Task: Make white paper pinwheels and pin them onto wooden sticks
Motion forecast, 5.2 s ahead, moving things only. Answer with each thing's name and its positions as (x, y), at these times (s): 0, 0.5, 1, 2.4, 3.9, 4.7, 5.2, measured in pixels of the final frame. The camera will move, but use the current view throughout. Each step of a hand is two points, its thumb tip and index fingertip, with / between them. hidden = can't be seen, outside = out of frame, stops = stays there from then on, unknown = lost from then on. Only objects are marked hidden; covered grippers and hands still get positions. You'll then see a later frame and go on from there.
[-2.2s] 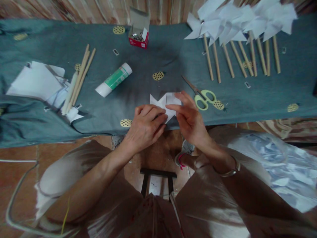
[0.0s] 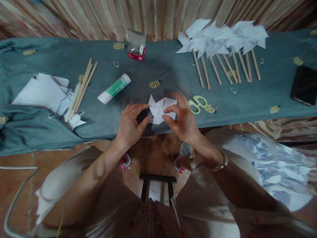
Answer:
white paper pinwheel: (162, 110) (159, 108) (155, 113) (153, 110) (150, 107) stops
left hand: (150, 116)/(150, 108) (147, 107)/(142, 96) (149, 105)/(154, 111) (157, 115)/(155, 112) (152, 111)/(149, 112) stops
right hand: (164, 116)/(163, 114) (164, 111)/(163, 113) (159, 121)/(158, 122) (158, 116)/(159, 117) (149, 109)/(155, 99) (147, 111)/(154, 100) (148, 112)/(156, 101)

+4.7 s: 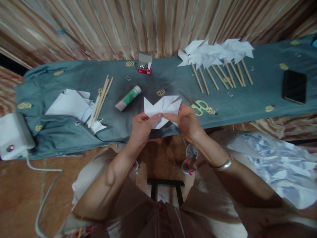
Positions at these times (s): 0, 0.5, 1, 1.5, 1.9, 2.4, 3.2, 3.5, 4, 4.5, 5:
white paper pinwheel: (162, 111) (162, 112) (160, 111) (158, 110) (156, 107) (158, 102) (163, 100) (168, 105) (171, 112) (173, 114) (173, 115)
left hand: (164, 114)/(160, 114) (164, 115)/(160, 115) (162, 114)/(158, 114) (161, 113)/(157, 113) (158, 109)/(155, 111) (160, 104)/(158, 104) (166, 101)/(164, 102) (169, 107)/(167, 107) (173, 115)/(171, 115) (175, 118)/(173, 118) (176, 119)/(173, 117)
right hand: (160, 113)/(164, 105) (161, 114)/(165, 105) (159, 116)/(163, 105) (158, 116)/(163, 106) (182, 91)/(176, 96) (172, 90)/(165, 94) (177, 95)/(177, 95) (183, 103)/(180, 96) (183, 116)/(180, 111) (188, 121)/(182, 124) (181, 119)/(178, 119)

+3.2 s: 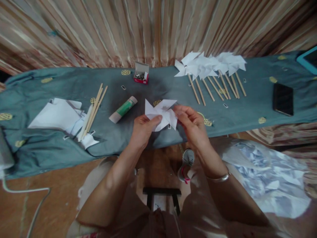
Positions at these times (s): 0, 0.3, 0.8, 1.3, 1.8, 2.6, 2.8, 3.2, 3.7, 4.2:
white paper pinwheel: (161, 114) (166, 120) (169, 128) (171, 130) (171, 131) (171, 130) (170, 130) (170, 130) (169, 130) (167, 129)
left hand: (164, 117)/(162, 117) (167, 123)/(165, 122) (171, 131)/(168, 130) (173, 134)/(171, 133) (174, 135)/(171, 132) (175, 135)/(172, 131) (174, 134)/(171, 131) (174, 134)/(170, 130) stops
right hand: (175, 111)/(175, 109) (181, 120)/(178, 113) (181, 134)/(178, 130) (187, 138)/(180, 141) (179, 137)/(177, 137) (176, 135)/(177, 136) (176, 134)/(176, 135) (175, 133)/(176, 135) (174, 133)/(174, 134) (174, 131)/(173, 132)

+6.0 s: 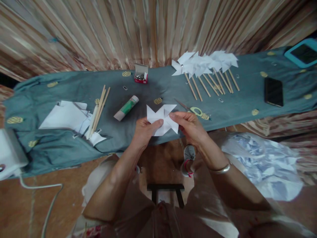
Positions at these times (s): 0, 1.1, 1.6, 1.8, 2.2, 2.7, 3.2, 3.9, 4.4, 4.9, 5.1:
white paper pinwheel: (162, 119) (158, 116) (144, 112) (140, 113) (142, 115) stops
left hand: (166, 121)/(162, 124) (159, 118)/(157, 118) (143, 113)/(143, 114) (140, 115)/(140, 115) (142, 115)/(142, 116) stops
right hand: (169, 115)/(170, 122) (175, 103)/(173, 109) (157, 72)/(157, 77) (145, 71)/(143, 74) (141, 76)/(141, 79) (139, 78)/(138, 80) (137, 77)/(138, 78) (141, 78)/(141, 80) stops

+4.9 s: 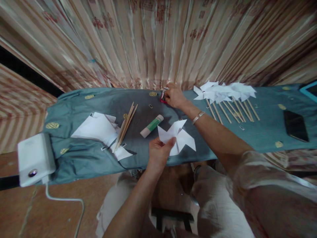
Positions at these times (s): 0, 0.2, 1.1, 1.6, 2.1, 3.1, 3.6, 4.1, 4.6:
white paper pinwheel: (177, 136) (177, 136) (177, 136) (173, 132) (183, 137) (189, 140) stops
small metal thumbtack: hidden hidden (167, 95) (188, 129) (192, 129) hidden hidden hidden hidden
left hand: (179, 137)/(175, 136) (179, 137)/(174, 136) (179, 137)/(175, 137) (175, 134)/(171, 133) (186, 139)/(180, 138) (190, 143)/(188, 142) (188, 143)/(186, 141) (189, 143)/(188, 142) (186, 143)/(183, 147)
right hand: (166, 97)/(165, 100) (167, 97)/(166, 100) (169, 95)/(168, 96) (189, 130)/(189, 131) (194, 133)/(191, 131) (191, 145)/(192, 130) (188, 143)/(190, 132) (190, 145)/(191, 134) (186, 146)/(188, 134)

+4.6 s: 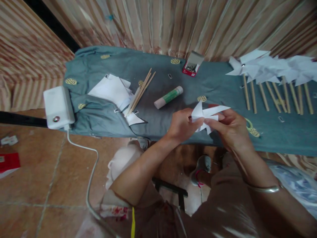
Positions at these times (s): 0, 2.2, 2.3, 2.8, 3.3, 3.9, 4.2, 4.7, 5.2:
white paper pinwheel: (206, 116) (214, 113) (213, 113) (209, 116) (209, 119) (208, 119) (207, 120) stops
left hand: (203, 118)/(199, 123) (215, 115)/(210, 121) (213, 116)/(209, 121) (208, 117)/(203, 121) (212, 122)/(206, 122) (207, 122)/(203, 123) (205, 122)/(201, 123) (204, 122)/(197, 126) (204, 121)/(198, 125)

